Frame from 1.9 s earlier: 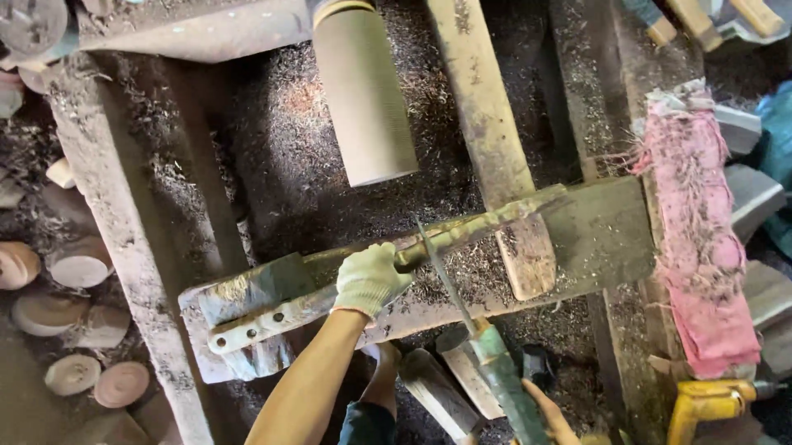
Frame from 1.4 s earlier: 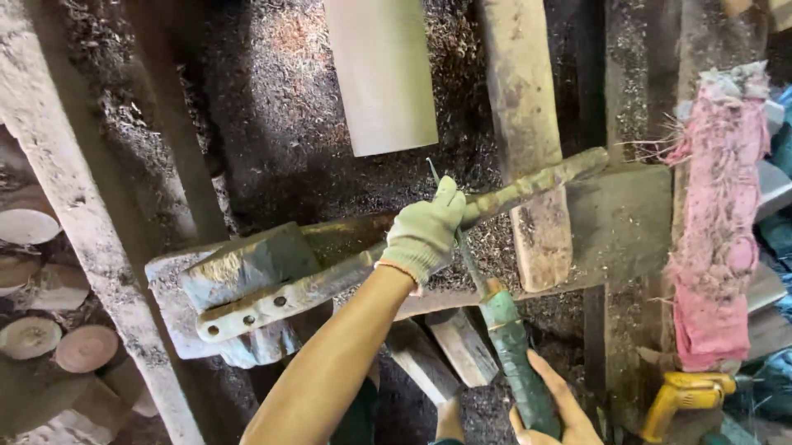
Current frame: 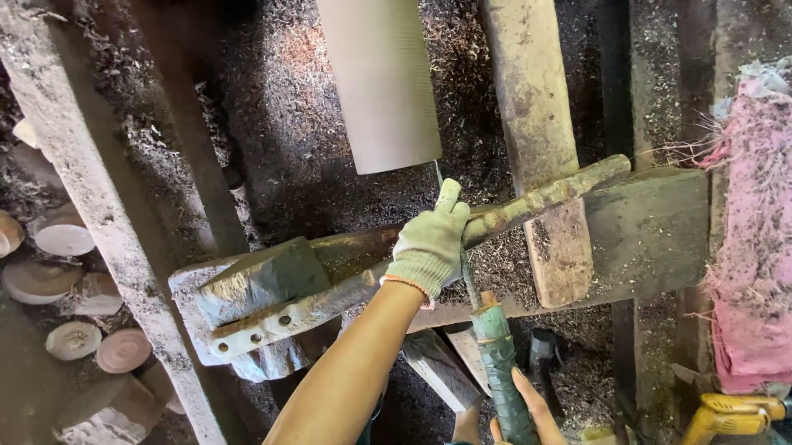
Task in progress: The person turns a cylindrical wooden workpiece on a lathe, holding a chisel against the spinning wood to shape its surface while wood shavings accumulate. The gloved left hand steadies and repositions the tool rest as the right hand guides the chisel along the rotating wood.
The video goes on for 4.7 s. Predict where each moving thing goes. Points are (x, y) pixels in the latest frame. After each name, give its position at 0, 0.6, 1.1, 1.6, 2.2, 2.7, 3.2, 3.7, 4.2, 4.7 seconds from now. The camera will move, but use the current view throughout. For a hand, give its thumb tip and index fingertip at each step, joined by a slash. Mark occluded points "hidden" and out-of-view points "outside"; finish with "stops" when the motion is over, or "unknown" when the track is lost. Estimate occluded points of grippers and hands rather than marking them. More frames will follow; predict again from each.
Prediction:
chisel with green wrapped handle: (489, 323) (501, 312) (502, 308) (491, 310) (484, 311) (491, 306) stops
left hand: (457, 230)/(458, 220) (457, 232)/(458, 213) (449, 237)/(458, 205) (451, 225)/(462, 199) (459, 218)/(461, 202) (458, 205)/(457, 193) (450, 219)/(452, 197) (452, 225)/(449, 198) (444, 237)/(442, 205) (442, 237)/(445, 205)
right hand: (513, 424)/(512, 378) (527, 422)/(530, 365) (524, 428)/(533, 355) (500, 431)/(519, 367) (485, 427)/(511, 367) (502, 426)/(518, 360) (514, 416)/(525, 353) (523, 422)/(527, 348) (529, 415)/(533, 349) (519, 409)/(527, 354)

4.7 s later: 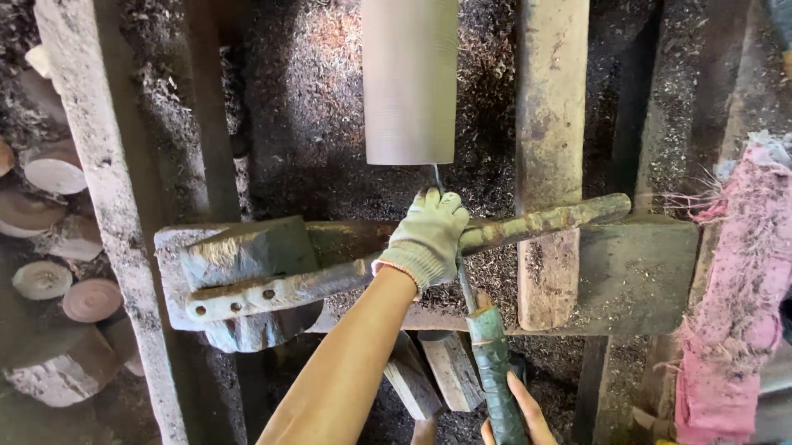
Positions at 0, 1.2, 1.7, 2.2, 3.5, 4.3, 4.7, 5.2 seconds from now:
chisel with green wrapped handle: (485, 325) (462, 323) (470, 318) (480, 314) (490, 336) (499, 335) (498, 333) (498, 325)
tool rest bar with three holes: (412, 252) (402, 255) (399, 251) (400, 248) (418, 267) stops
left hand: (443, 254)/(452, 223) (441, 247)/(443, 226) (432, 256)/(439, 222) (433, 254)/(434, 226) (450, 271)/(458, 236) (455, 273)/(458, 244) (455, 272)/(458, 243) (450, 273)/(454, 238)

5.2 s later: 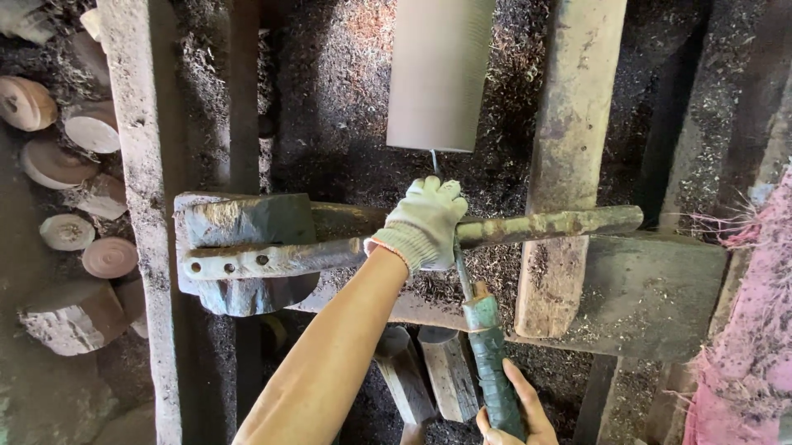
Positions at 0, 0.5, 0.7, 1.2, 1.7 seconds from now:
left hand: (439, 252)/(448, 220) (439, 256)/(450, 222) (443, 251)/(452, 221) (445, 250)/(458, 216) (464, 250)/(478, 226)
right hand: (485, 435)/(503, 364) (492, 431)/(515, 370) (493, 442)/(510, 370) outside/(504, 372) outside/(508, 393)

